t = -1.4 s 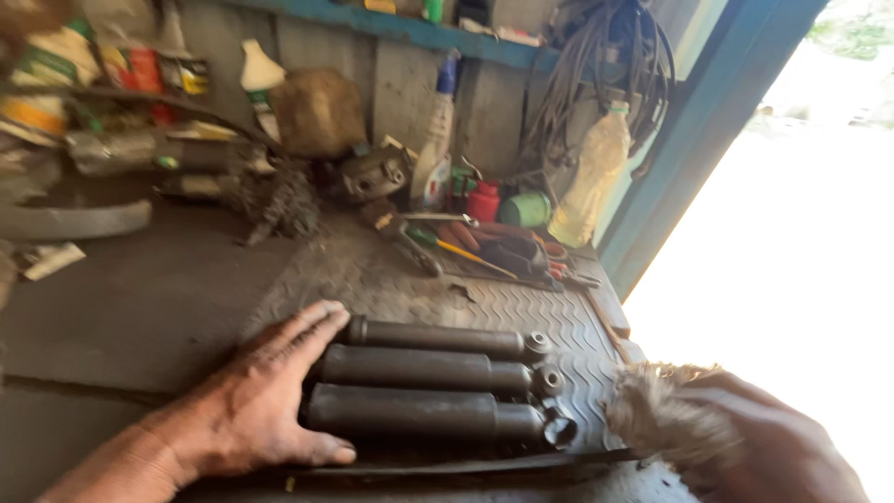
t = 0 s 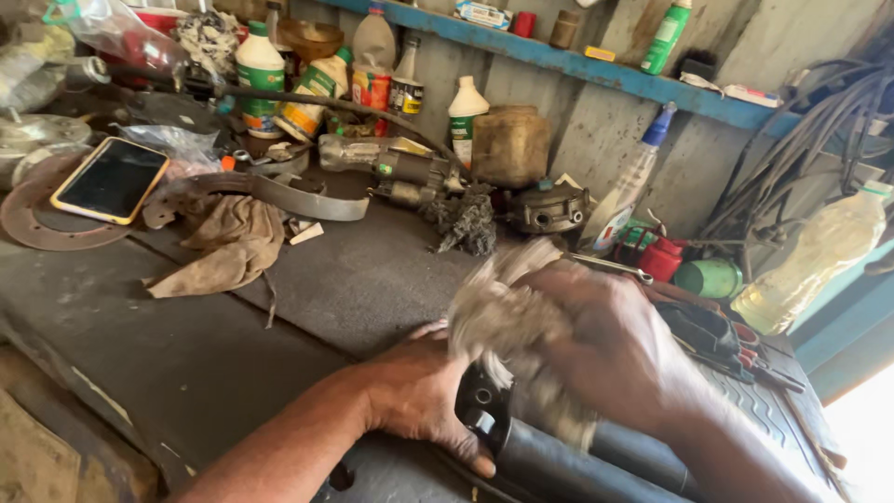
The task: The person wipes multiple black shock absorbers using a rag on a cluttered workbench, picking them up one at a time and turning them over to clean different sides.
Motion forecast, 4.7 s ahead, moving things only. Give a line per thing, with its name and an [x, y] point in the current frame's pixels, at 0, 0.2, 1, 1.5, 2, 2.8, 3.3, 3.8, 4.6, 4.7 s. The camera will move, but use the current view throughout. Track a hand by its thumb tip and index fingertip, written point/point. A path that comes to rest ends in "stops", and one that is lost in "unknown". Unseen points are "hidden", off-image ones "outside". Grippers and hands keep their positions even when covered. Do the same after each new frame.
frayed cotton rag: [514, 324] [499, 372] [597, 371] [610, 426] [511, 424] [505, 465] [513, 437] [504, 463] outside [590, 485]
thick black shock absorber: [573, 472] [571, 470] [565, 463] [529, 447] outside outside outside outside outside outside
black shock absorber: [631, 450] [611, 437] [541, 393] [526, 395] [622, 448] stops
left hand: [479, 476]/[495, 368] [485, 499]/[553, 353] [478, 453]/[487, 358] [469, 432]/[475, 388] [465, 425]/[490, 381] [465, 432]/[470, 402] [476, 447]/[495, 395] [475, 502]/[498, 429] outside/[468, 501] outside/[444, 485]
right hand: [547, 353]/[537, 314] [512, 427]/[464, 385] [602, 361]/[593, 310] [630, 464]/[608, 406] [794, 453]/[764, 381] outside/[482, 482] outside/[497, 483] outside/[527, 469] outside outside

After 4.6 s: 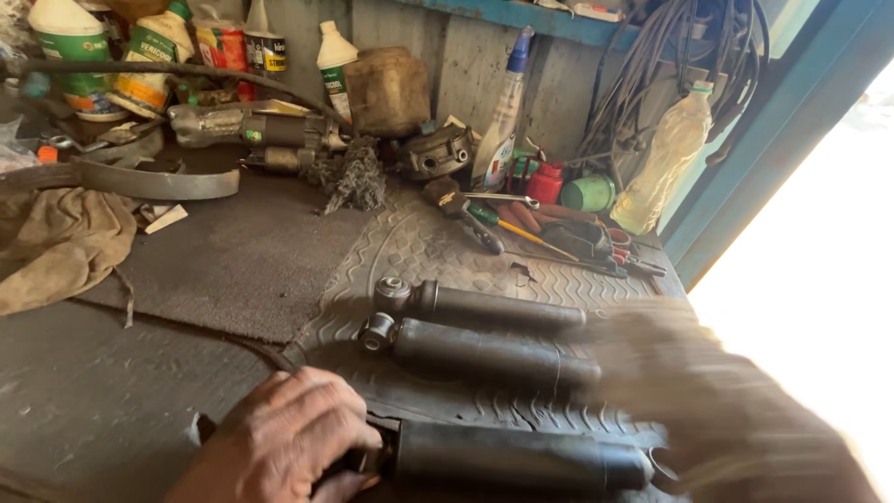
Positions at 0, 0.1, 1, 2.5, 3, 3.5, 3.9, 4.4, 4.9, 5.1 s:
frayed cotton rag: [645, 366] [460, 391] [620, 415] [640, 404] [620, 392] [620, 394] [618, 415] [638, 442] [604, 426] [612, 423]
thick black shock absorber: [500, 460] [492, 472] [479, 456] [480, 428] [475, 407] [471, 404] [469, 420] [485, 436] stops
left hand: [362, 470]/[362, 439] [364, 468]/[340, 432] [359, 467]/[341, 420] [409, 411]/[416, 394] [412, 406]/[418, 378] [401, 405]/[414, 370] [438, 444]/[416, 378] [435, 456]/[424, 385] [407, 461]/[410, 351] [359, 409]/[371, 372]
right hand: [663, 424]/[652, 370] [512, 464]/[488, 416] [633, 484]/[636, 420] [650, 449]/[651, 420] [643, 437]/[641, 413] [638, 448]/[638, 425] [616, 446]/[619, 423] [655, 461]/[658, 417] [646, 453]/[628, 412] [651, 450]/[637, 406]

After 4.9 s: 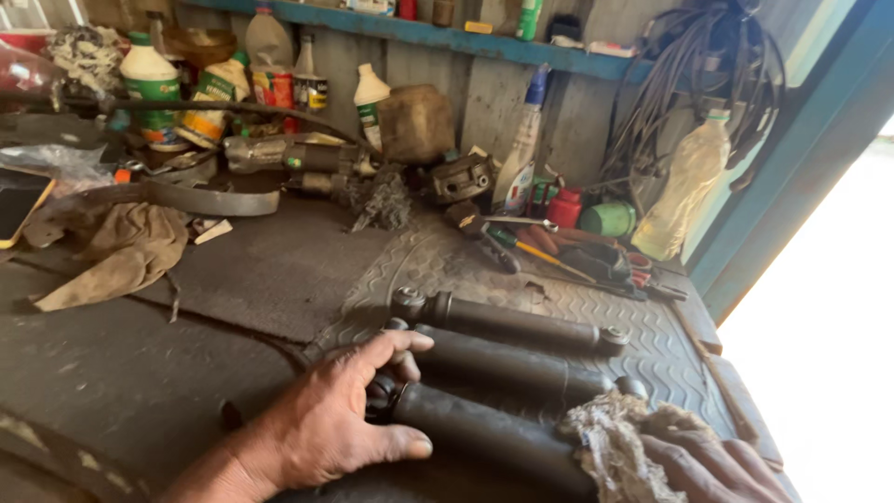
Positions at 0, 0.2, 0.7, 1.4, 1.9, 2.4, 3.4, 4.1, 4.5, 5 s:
frayed cotton rag: [626, 444] [636, 443] [462, 361] [496, 422] [626, 415] [466, 419] [627, 447] [717, 440] [642, 460] [845, 400]
thick black shock absorber: [496, 440] [501, 438] [427, 424] [443, 426] [503, 442] [409, 436] [452, 434] [480, 420] stops
left hand: [420, 448]/[427, 349] [378, 398]/[391, 368] [375, 401]/[388, 386] [390, 407]/[393, 394] [382, 425]/[384, 399] [367, 431]/[364, 395] [361, 391]/[365, 371] [360, 388]/[362, 369] [357, 385]/[359, 372] [349, 384]/[357, 351]
right hand: [670, 475]/[651, 430] [678, 474]/[661, 427] [490, 429]/[472, 353] [540, 467]/[514, 406] [613, 437]/[604, 357] outside/[497, 422] [657, 498]/[653, 418] [654, 496]/[663, 405] [668, 471]/[671, 400] [893, 415]/[881, 365]

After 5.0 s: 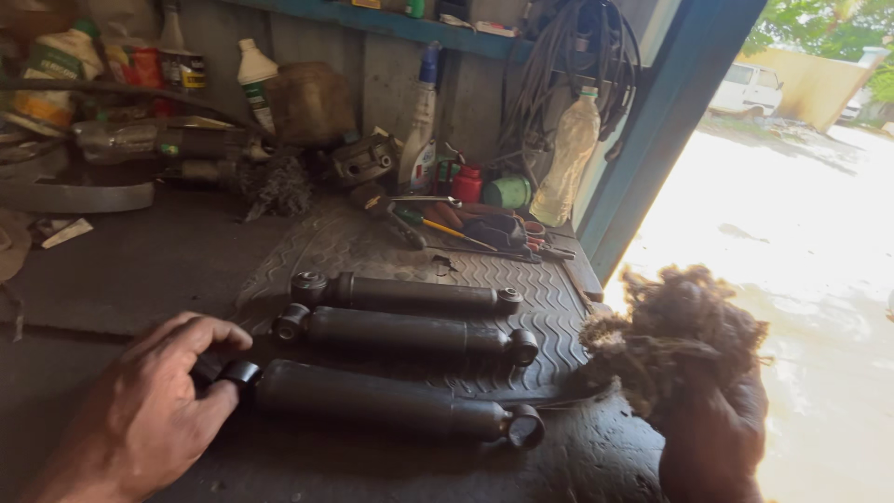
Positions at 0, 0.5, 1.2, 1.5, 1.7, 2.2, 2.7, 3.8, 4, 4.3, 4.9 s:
frayed cotton rag: [673, 335] [650, 370] [524, 381] [515, 363] [509, 380] [514, 364] [479, 376] [543, 369] [552, 369] [552, 357] [445, 221]
thick black shock absorber: [374, 401] [389, 397] [352, 379] [344, 376] [342, 372] [341, 364] [335, 357] [362, 285] [264, 207] [362, 293] [364, 301]
left hand: [230, 385]/[239, 349] [447, 457]/[437, 378] [447, 407]/[416, 353] [431, 395]/[401, 337] [428, 389]/[399, 323] [426, 383]/[391, 311] [388, 365]/[385, 301] [388, 319]/[343, 250] [123, 121]/[252, 133] [289, 203]/[344, 207] [267, 212]/[341, 214]
right hand: [704, 341]/[697, 303] [644, 365]/[648, 333] [539, 439]/[504, 367] [511, 426]/[507, 345] [491, 397]/[495, 338] [548, 396]/[517, 321] [511, 373]/[492, 332] [559, 356]/[565, 315] [559, 352]/[561, 318] [566, 335]/[561, 315] [417, 283]/[434, 227]

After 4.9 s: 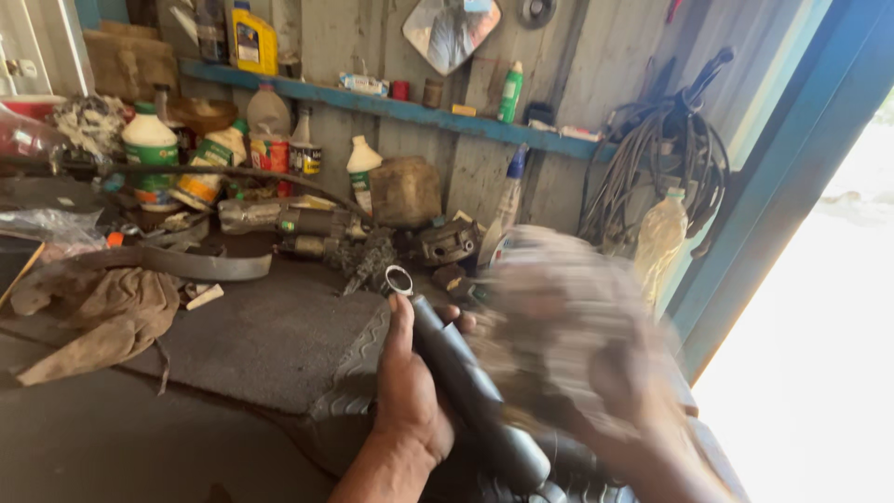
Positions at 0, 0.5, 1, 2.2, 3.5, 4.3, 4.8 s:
frayed cotton rag: [552, 321] [485, 417] [629, 467] outside outside outside outside
left hand: [391, 301]/[452, 305] [389, 304]/[432, 309] [368, 307]/[422, 321] [367, 297]/[427, 308] [399, 295]/[429, 308] stops
right hand: [523, 380]/[541, 326] [496, 469]/[484, 405] [516, 443]/[523, 373] [710, 471]/[718, 429] outside/[703, 491] [636, 481]/[635, 464] outside

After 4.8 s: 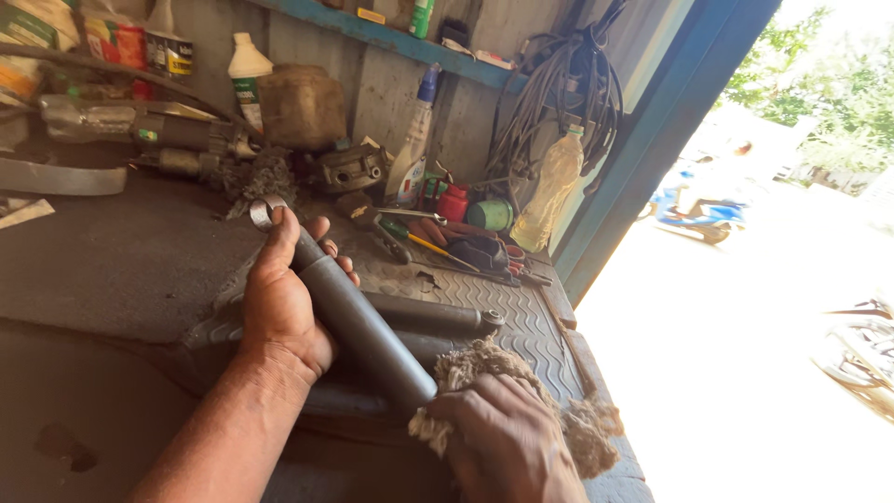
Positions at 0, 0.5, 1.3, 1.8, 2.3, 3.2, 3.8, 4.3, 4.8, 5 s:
frayed cotton rag: [510, 398] [510, 411] [493, 410] [492, 400] [496, 393] [479, 405] [481, 420] [490, 414] [478, 421] [476, 435]
thick black shock absorber: [352, 319] [351, 317] [378, 301] [355, 290] [351, 291] [343, 287] [350, 286] [371, 281] [349, 289] [358, 302]
left hand: [278, 209]/[322, 227] [277, 210]/[328, 224] [404, 253]/[380, 213] [370, 242]/[357, 204] [360, 239]/[355, 204] [347, 236]/[345, 209] [354, 226]/[363, 205] [335, 217]/[359, 210] [336, 210]/[360, 220] [337, 207]/[384, 232]
right hand: [456, 435]/[435, 409] [399, 488]/[383, 471] [496, 395]/[503, 400] [439, 443]/[445, 404] [434, 454]/[439, 370] [415, 418]/[423, 390] [382, 484]/[395, 419] [421, 440]/[407, 418] [397, 460]/[391, 420] [406, 491]/[391, 454]

